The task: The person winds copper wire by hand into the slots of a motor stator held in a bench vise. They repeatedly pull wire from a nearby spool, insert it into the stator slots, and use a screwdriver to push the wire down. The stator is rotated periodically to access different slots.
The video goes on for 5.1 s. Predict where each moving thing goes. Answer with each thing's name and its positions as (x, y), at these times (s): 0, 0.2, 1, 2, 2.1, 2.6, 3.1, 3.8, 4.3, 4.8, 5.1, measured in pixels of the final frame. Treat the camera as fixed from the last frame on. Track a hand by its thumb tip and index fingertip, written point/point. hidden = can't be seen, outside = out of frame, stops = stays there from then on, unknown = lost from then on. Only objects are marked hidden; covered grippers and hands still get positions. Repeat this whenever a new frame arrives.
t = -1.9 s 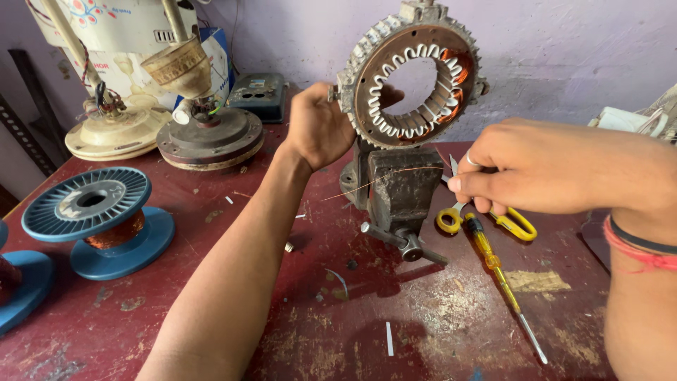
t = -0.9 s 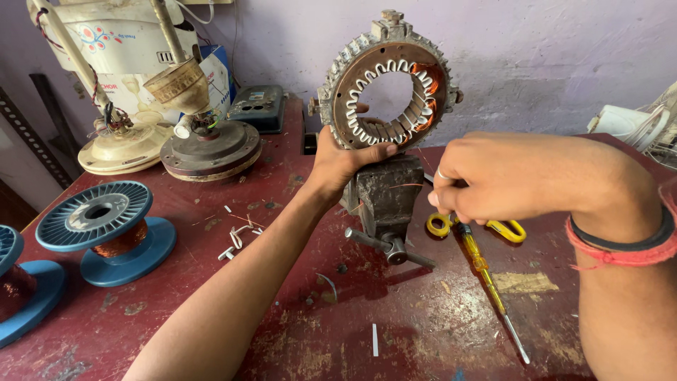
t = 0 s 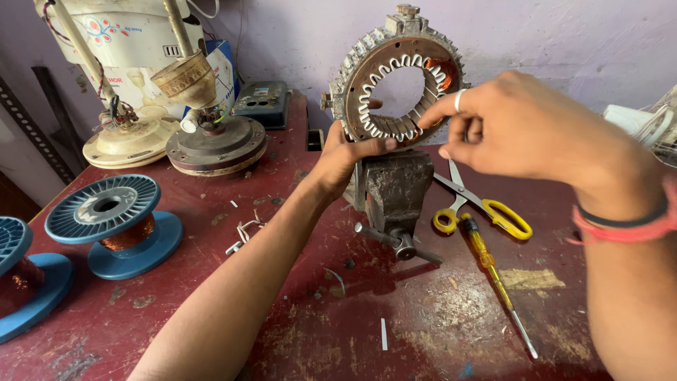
thin copper wire strand: (432, 151) (394, 177) (404, 157) (416, 194) (409, 188) (408, 155) (377, 212) (413, 154) (414, 153) (413, 160) (411, 160)
left hand: (391, 145)/(374, 109) (384, 143)/(376, 107) (382, 141)/(375, 111) (398, 145)/(391, 124) (399, 148)/(394, 129) (400, 149)/(392, 128) (397, 149)/(385, 120) (393, 143)/(383, 112) stops
right hand: (443, 147)/(419, 131) (412, 152)/(401, 140) (414, 159)/(407, 143) (417, 178)/(411, 164) (425, 177)/(410, 163) (422, 156)/(414, 149) (394, 308)/(398, 302) (417, 129)/(410, 85) (420, 141)/(414, 96) (448, 144)/(465, 121) (381, 210)/(377, 196)

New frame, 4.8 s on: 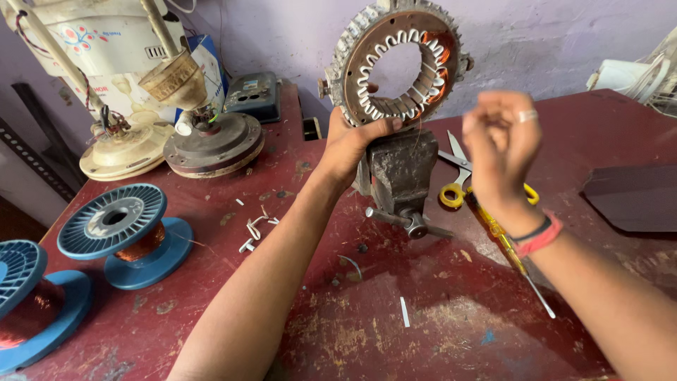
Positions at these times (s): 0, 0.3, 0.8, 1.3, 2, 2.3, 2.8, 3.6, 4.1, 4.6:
thin copper wire strand: (417, 140) (417, 139) (420, 191) (334, 294) (311, 274) (203, 244) (415, 116) (423, 108) (423, 121) (416, 163)
left hand: (395, 125)/(378, 90) (395, 125)/(378, 91) (396, 122)/(379, 91) (312, 129)/(309, 111) (276, 27)/(287, 29) (301, 41)/(340, 53) (321, 50)/(375, 61) (327, 47)/(375, 48) (327, 51)/(371, 50) (327, 62)/(368, 63)
right hand: (450, 120)/(466, 94) (391, 192)/(387, 179) (397, 289)/(410, 289) (387, 303)/(400, 299) (403, 185)/(414, 168) (411, 148)/(419, 125) (415, 133)/(418, 113) (427, 113)/(430, 105) (429, 127)/(430, 124) (419, 191)/(422, 189)

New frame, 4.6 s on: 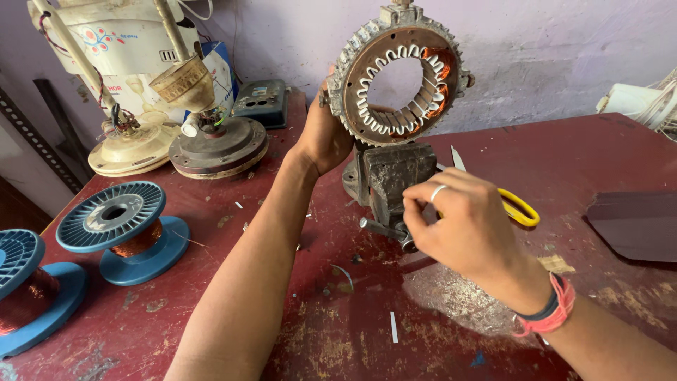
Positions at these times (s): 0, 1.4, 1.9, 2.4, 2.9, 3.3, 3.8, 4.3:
round metal motor stator: (397, 81) (390, 83) (390, 83) (379, 83) (374, 83) stops
thin copper wire strand: (407, 175) (428, 174) (419, 118) (396, 103) (396, 138) (352, 191) (393, 114) (362, 166)
left hand: (330, 72)/(371, 75) (402, 164)/(408, 155) (272, 32)/(303, 47) (315, 41)/(381, 60) (319, 37)/(385, 63) (326, 41)/(387, 60) (330, 40)/(382, 55) (324, 46)/(386, 65)
right hand: (409, 202)/(411, 200) (464, 165)/(457, 168) (425, 146)/(429, 120) (425, 143)/(404, 102) (410, 142)/(403, 133) (416, 142)/(415, 139) (429, 134)/(402, 112) (412, 132)/(392, 108)

